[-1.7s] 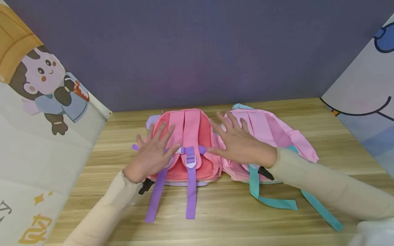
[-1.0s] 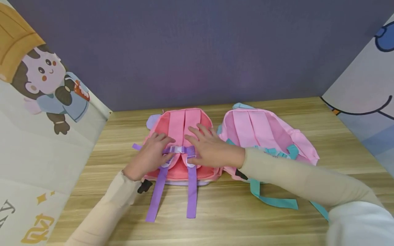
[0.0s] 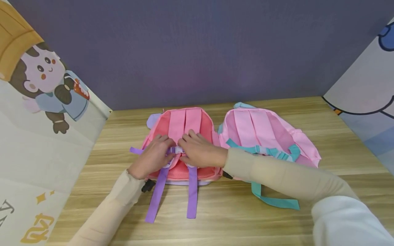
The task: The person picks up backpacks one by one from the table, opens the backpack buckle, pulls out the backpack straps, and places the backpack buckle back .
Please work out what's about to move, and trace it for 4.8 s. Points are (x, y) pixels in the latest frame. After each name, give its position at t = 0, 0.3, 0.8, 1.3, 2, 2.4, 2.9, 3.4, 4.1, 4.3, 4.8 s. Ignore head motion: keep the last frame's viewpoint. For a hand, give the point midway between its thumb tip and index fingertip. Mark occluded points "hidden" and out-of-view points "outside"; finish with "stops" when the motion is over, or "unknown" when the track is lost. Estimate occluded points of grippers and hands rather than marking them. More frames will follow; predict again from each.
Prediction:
left hand: (176, 152) (176, 152) (176, 149) (177, 147) (177, 145) (178, 144) (178, 143) (177, 141) stops
right hand: (182, 154) (182, 152) (181, 148) (183, 146) (181, 144) (181, 143) (181, 142) (180, 140) stops

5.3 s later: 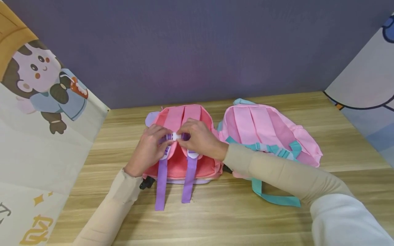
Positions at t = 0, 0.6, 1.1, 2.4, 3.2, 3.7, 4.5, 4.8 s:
right hand: (177, 138) (178, 138) (178, 138) (181, 139) (182, 140) (183, 139) (185, 139) (187, 143)

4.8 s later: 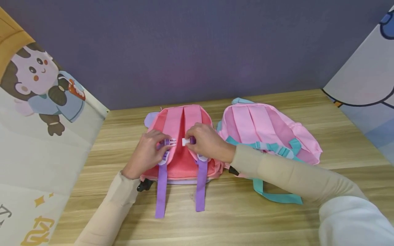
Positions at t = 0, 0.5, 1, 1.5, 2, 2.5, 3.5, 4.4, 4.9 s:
right hand: (187, 143) (186, 148) (178, 146) (172, 144) (173, 141) (173, 144) (177, 148) stops

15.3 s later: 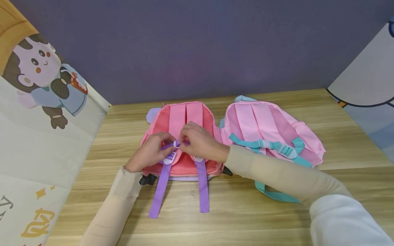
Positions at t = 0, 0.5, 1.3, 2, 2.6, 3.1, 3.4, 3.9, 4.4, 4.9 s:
right hand: (183, 144) (179, 146) (178, 148) (178, 148) (181, 144) (182, 144) (180, 146) (181, 146) (186, 142) (186, 129)

